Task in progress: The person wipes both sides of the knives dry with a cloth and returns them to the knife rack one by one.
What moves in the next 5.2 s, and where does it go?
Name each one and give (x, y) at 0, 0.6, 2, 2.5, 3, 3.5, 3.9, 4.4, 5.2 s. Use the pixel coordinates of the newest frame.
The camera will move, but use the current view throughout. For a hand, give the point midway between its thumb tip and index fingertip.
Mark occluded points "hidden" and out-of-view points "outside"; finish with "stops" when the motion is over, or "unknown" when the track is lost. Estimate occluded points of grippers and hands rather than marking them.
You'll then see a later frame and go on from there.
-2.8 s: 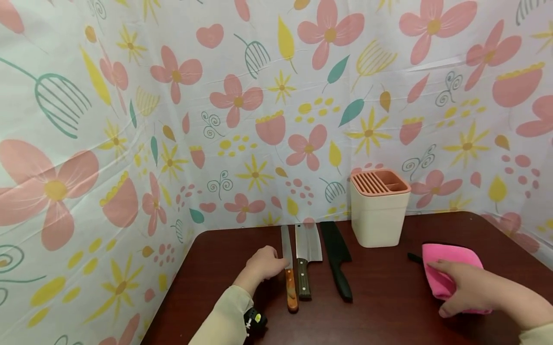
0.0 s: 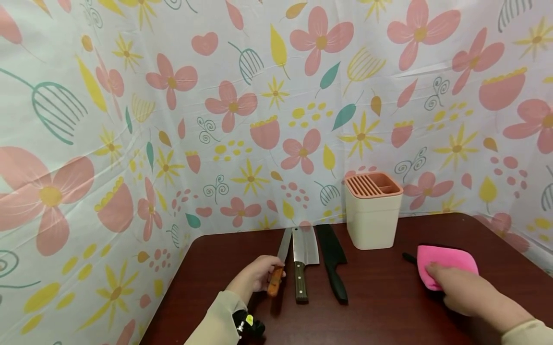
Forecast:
knife with orange wooden handle: (281, 263) (281, 258) (300, 233) (306, 235) (304, 238) (303, 238) (301, 236) (300, 235) (295, 240)
pink cloth with black trim: (446, 264) (445, 256) (340, 161) (303, 175) (301, 191) (300, 187) (297, 193) (297, 201) (293, 215)
left hand: (293, 266) (293, 260) (313, 234) (319, 238) (318, 240) (316, 240) (315, 239) (313, 239) (309, 236)
right hand: (446, 281) (445, 272) (354, 164) (314, 175) (313, 199) (315, 196) (313, 201) (311, 209) (308, 223)

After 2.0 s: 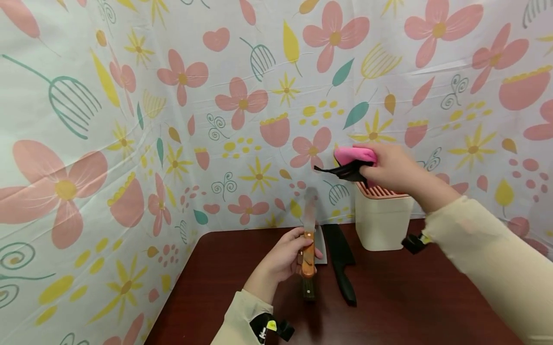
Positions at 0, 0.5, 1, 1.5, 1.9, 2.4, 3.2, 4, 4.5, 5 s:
knife with orange wooden handle: (309, 233) (315, 235) (314, 238) (312, 238) (311, 236) (310, 235) (304, 240) (302, 245) (302, 243) (302, 231)
pink cloth with black trim: (353, 160) (313, 174) (310, 190) (310, 186) (307, 192) (306, 200) (302, 215) (302, 220) (306, 219) (310, 166)
right hand: (366, 163) (324, 174) (322, 198) (324, 196) (322, 200) (321, 209) (317, 223) (317, 229) (326, 219) (329, 165)

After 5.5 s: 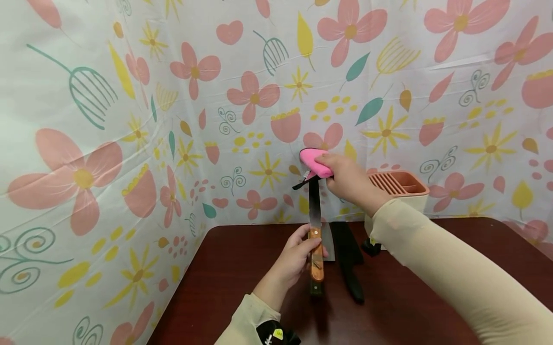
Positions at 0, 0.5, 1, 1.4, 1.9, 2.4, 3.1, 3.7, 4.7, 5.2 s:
knife with orange wooden handle: (315, 229) (316, 229) (315, 230) (315, 229) (314, 229) (313, 233) (311, 242) (311, 252) (302, 217) (305, 224)
pink cloth with black trim: (316, 164) (314, 177) (313, 184) (312, 192) (311, 201) (311, 207) (310, 216) (309, 224) (313, 253) (319, 260)
left hand: (330, 232) (329, 232) (330, 230) (329, 231) (328, 230) (323, 227) (320, 231) (317, 238) (318, 225) (316, 223)
right hand: (331, 168) (327, 185) (328, 192) (327, 202) (328, 211) (327, 216) (326, 225) (326, 233) (327, 265) (341, 265)

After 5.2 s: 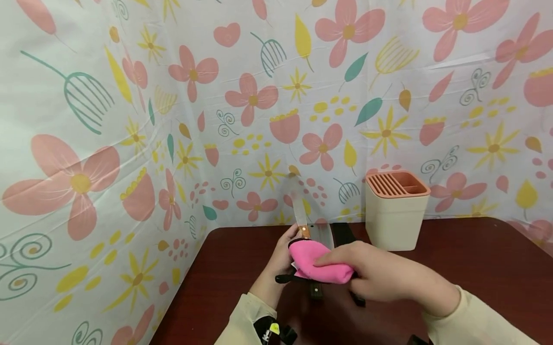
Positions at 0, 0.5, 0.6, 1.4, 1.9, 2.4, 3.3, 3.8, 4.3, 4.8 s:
knife with orange wooden handle: (304, 226) (306, 230) (305, 227) (305, 249) (304, 256) (292, 200) (298, 214) (299, 222) stops
pink cloth with black trim: (318, 263) (321, 204) (319, 194) (297, 217) (299, 222) (300, 233) (305, 249) (306, 262) (306, 271) (309, 273)
left hand: (315, 225) (314, 226) (313, 226) (310, 233) (310, 234) (307, 233) (307, 234) (307, 225) stops
right hand: (340, 268) (343, 203) (339, 195) (312, 227) (313, 233) (315, 242) (323, 259) (321, 274) (321, 286) (323, 285)

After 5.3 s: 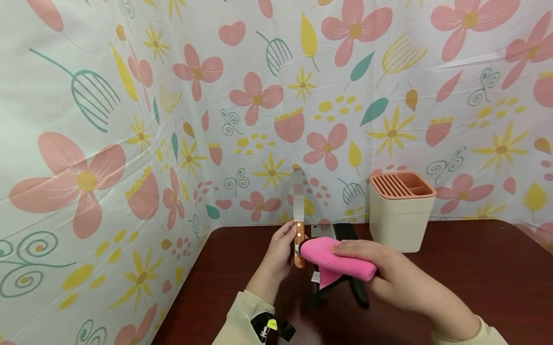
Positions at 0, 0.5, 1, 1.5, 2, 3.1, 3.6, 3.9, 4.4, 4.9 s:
knife with orange wooden handle: (299, 220) (302, 225) (307, 228) (309, 232) (305, 233) (302, 230) (305, 229) (309, 230) (315, 231) (314, 230)
pink cloth with black trim: (334, 262) (355, 246) (360, 244) (363, 242) (364, 241) (365, 231) (352, 179) (337, 157) (317, 156) (316, 172)
left hand: (308, 223) (310, 227) (317, 233) (322, 236) (321, 236) (317, 229) (321, 231) (324, 231) (331, 233) (331, 232)
right hand: (357, 260) (378, 245) (382, 243) (386, 241) (387, 241) (387, 231) (374, 177) (357, 155) (331, 162) (323, 182)

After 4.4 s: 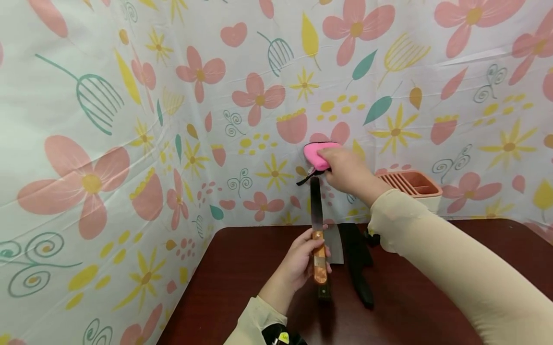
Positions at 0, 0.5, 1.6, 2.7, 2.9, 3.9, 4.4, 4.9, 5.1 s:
knife with orange wooden handle: (318, 231) (317, 230) (312, 229) (305, 241) (305, 241) (307, 248) (309, 247) (308, 227) (311, 229)
pink cloth with black trim: (320, 156) (319, 171) (311, 194) (305, 208) (305, 208) (306, 219) (317, 219) (337, 178) (334, 159)
left hand: (334, 233) (334, 232) (328, 230) (320, 233) (319, 233) (321, 238) (324, 235) (327, 232) (330, 235)
right hand: (333, 161) (326, 182) (322, 207) (320, 220) (320, 219) (323, 228) (338, 223) (352, 178) (353, 167)

